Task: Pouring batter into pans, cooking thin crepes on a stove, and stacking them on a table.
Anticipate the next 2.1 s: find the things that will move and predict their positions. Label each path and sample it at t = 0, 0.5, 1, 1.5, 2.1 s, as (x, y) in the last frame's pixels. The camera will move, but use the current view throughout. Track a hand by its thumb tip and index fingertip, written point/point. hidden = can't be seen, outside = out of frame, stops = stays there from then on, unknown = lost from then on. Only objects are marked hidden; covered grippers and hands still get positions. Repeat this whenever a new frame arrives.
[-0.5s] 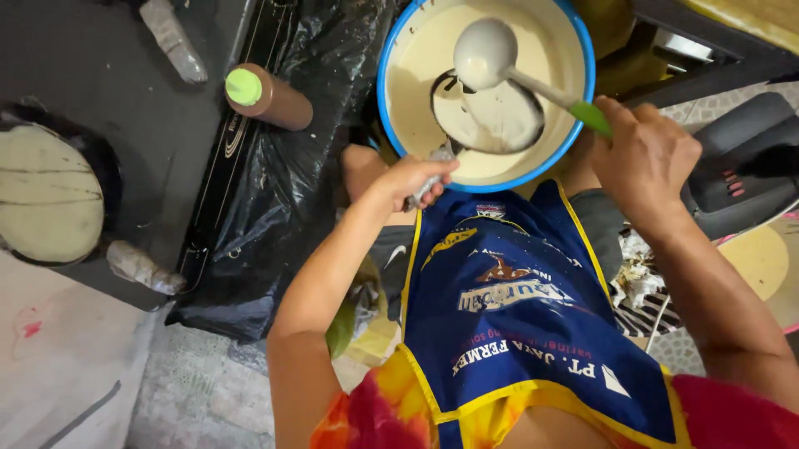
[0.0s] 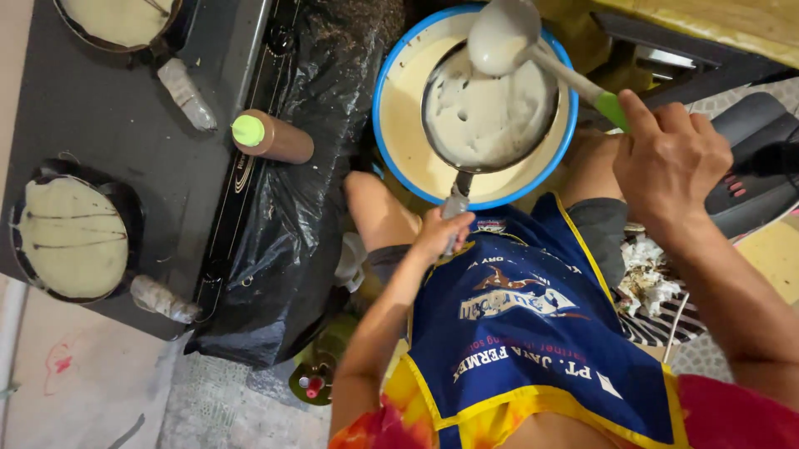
small black crepe pan with wrapped handle: (489, 109) (508, 91) (500, 89) (453, 112) (462, 104)
white ladle with green handle: (534, 55) (495, 59) (492, 99) (548, 109) (520, 174)
left hand: (473, 216)/(467, 219) (490, 215)/(477, 223) (473, 215)/(460, 221) (417, 207)/(397, 215) (415, 196)/(403, 207)
right hand: (633, 120)/(623, 95) (618, 101)/(587, 91) (633, 122)/(604, 117) (616, 141)/(621, 130) (539, 188)/(552, 188)

